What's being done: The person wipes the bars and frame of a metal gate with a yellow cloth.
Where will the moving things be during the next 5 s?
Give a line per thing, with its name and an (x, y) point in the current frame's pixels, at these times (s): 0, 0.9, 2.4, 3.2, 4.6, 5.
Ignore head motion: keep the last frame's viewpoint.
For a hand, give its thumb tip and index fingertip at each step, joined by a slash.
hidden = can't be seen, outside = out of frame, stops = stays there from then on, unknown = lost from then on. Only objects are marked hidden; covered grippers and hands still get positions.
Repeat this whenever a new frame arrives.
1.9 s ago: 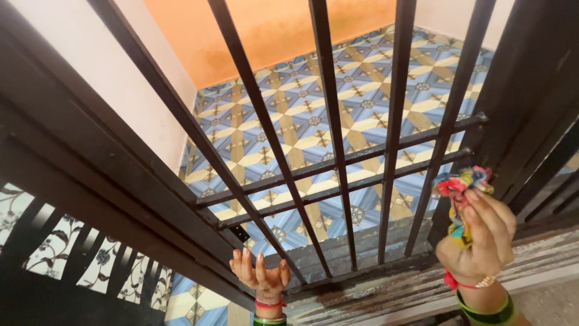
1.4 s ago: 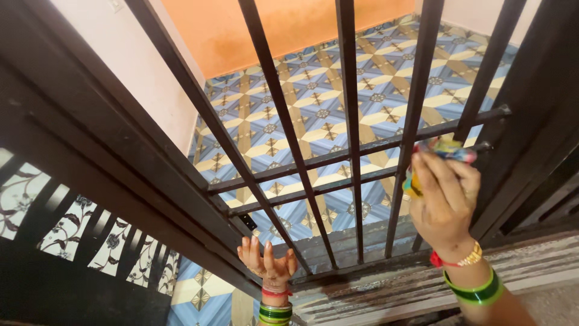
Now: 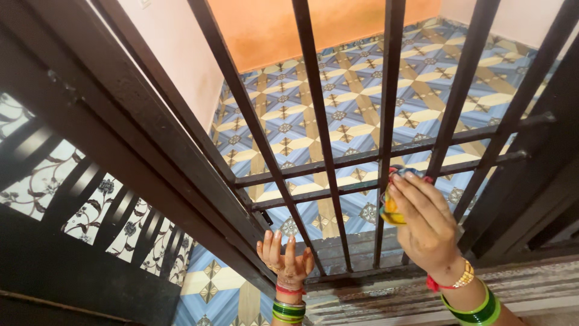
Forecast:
yellow multicolored cloth: (401, 196) (416, 253) (441, 244) (508, 181) (433, 208) (409, 238)
left hand: (307, 247)/(292, 236) (306, 245)/(297, 235) (312, 234)/(297, 238) stops
right hand: (405, 205)/(399, 192) (410, 254)/(413, 248) (440, 241)/(438, 235) (500, 169)/(507, 161) (427, 202)/(424, 197) (400, 236)/(403, 220)

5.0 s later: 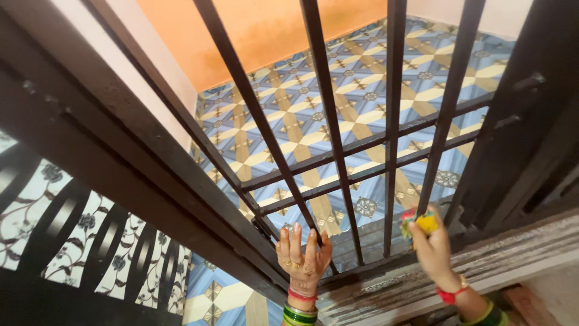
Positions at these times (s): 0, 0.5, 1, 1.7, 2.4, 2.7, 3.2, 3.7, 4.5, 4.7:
yellow multicolored cloth: (419, 225) (400, 248) (393, 201) (409, 253) (350, 211) (357, 232) (359, 261) (366, 269) (327, 248) (331, 259)
left hand: (322, 232)/(313, 231) (322, 233)/(313, 232) (323, 235)/(313, 231) (325, 234)/(314, 231) (324, 243)/(306, 236) (321, 271)/(303, 268) (307, 276)/(279, 270) (304, 266)/(266, 258) (308, 274)/(268, 258) (308, 275)/(268, 258)
right hand: (410, 223)/(410, 208) (400, 247)/(397, 230) (389, 201)/(383, 195) (401, 254)/(400, 237) (361, 209)/(350, 191) (355, 227)/(346, 217) (358, 261)/(353, 249) (365, 280)/(369, 259) (327, 246)/(321, 232) (331, 259)/(329, 246)

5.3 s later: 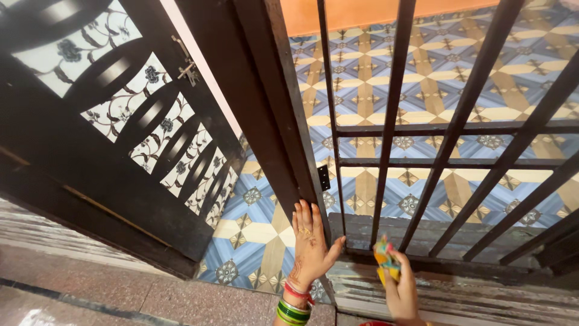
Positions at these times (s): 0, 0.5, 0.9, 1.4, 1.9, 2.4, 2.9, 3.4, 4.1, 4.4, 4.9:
yellow multicolored cloth: (386, 259) (349, 225) (338, 192) (340, 219) (343, 228) (337, 184) (340, 223) (338, 239) (329, 269) (303, 245) (295, 121)
left hand: (342, 239)/(313, 204) (333, 245)/(313, 206) (335, 244)/(314, 206) (332, 244)/(313, 206) (332, 244)/(313, 207) (327, 244)/(312, 207) (326, 245)/(313, 207) (324, 244)/(312, 208) (344, 276)/(324, 255) (318, 251)/(295, 247) (308, 153)/(314, 109)
right hand: (384, 270)/(387, 250) (354, 223)/(353, 199) (339, 186)/(336, 170) (339, 218)/(340, 201) (337, 233)/(341, 212) (339, 180)/(334, 160) (340, 221)/(341, 204) (340, 253)/(345, 224) (366, 278)/(335, 260) (370, 275)/(344, 269) (387, 301)/(376, 298)

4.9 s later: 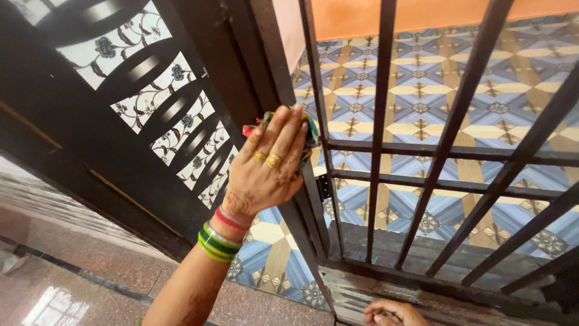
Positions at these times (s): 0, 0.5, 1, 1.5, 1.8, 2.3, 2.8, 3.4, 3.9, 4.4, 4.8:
yellow multicolored cloth: (285, 131) (299, 162) (305, 185) (313, 200) (317, 213) (320, 228) (324, 242) (331, 255) (290, 198) (292, 189) (302, 213)
left hand: (295, 162)/(303, 122) (323, 185)/(314, 149) (328, 211)/(320, 182) (326, 223)/(324, 194) (327, 234)/(328, 204) (328, 247)/(331, 222) (330, 264)/(332, 239) (340, 274)/(341, 258) (307, 213)/(296, 204) (319, 201)/(298, 180) (320, 221)/(308, 206)
right hand: (375, 314)/(365, 309) (384, 321)/(372, 316) (393, 317)/(382, 311) (399, 320)/(386, 310) (400, 322)/(388, 314) outside/(381, 320) (401, 315)/(396, 295) (460, 223)/(511, 202) (467, 216)/(518, 198) (462, 221)/(509, 202) (463, 219)/(514, 202)

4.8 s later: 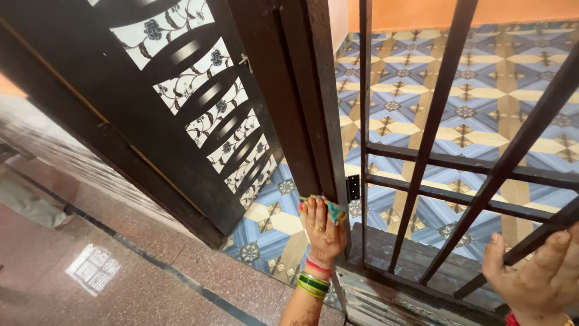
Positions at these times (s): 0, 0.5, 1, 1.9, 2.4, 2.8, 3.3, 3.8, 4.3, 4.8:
yellow multicolored cloth: (322, 209) (329, 240) (332, 251) (359, 274) (347, 271) (381, 272) (397, 215) (394, 206) (399, 211) (394, 213)
left hand: (339, 220)/(329, 204) (342, 247)/(336, 234) (342, 255)/(339, 241) (358, 273)/(346, 262) (338, 270)/(356, 259) (324, 269)/(337, 261) (320, 271)/(323, 262) (305, 272)/(303, 262) (329, 262)/(329, 246) (374, 184)/(352, 155)
right hand: (497, 240)/(563, 230) (501, 248)/(565, 238) (502, 246)/(568, 237) (417, 283)/(429, 270) (367, 289)/(355, 271) (393, 275)/(398, 260) (410, 208)/(406, 195) (419, 194)/(408, 187) (412, 223)/(416, 198) (401, 205)/(400, 191)

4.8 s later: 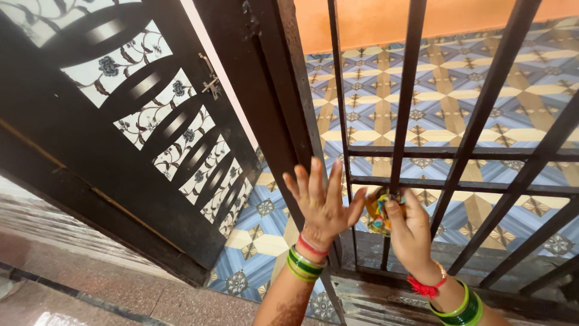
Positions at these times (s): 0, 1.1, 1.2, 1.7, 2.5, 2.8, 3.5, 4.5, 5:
yellow multicolored cloth: (385, 210) (450, 261) (450, 241) (432, 220) (518, 262) (499, 223) (480, 285) (488, 276) outside
left hand: (362, 184)/(338, 160) (353, 167)/(337, 142) (353, 166)/(339, 142) (352, 166)/(337, 141) (350, 169)/(333, 144) (350, 168)/(332, 143) (349, 167)/(331, 142) (346, 168)/(328, 143) (344, 170)/(326, 146)
right hand: (390, 201)/(386, 188) (454, 274)/(469, 257) (450, 253)/(477, 231) (430, 214)/(426, 201) (504, 264)/(544, 244) (495, 214)/(488, 197) (481, 305)/(485, 272) (481, 273)/(495, 262) outside

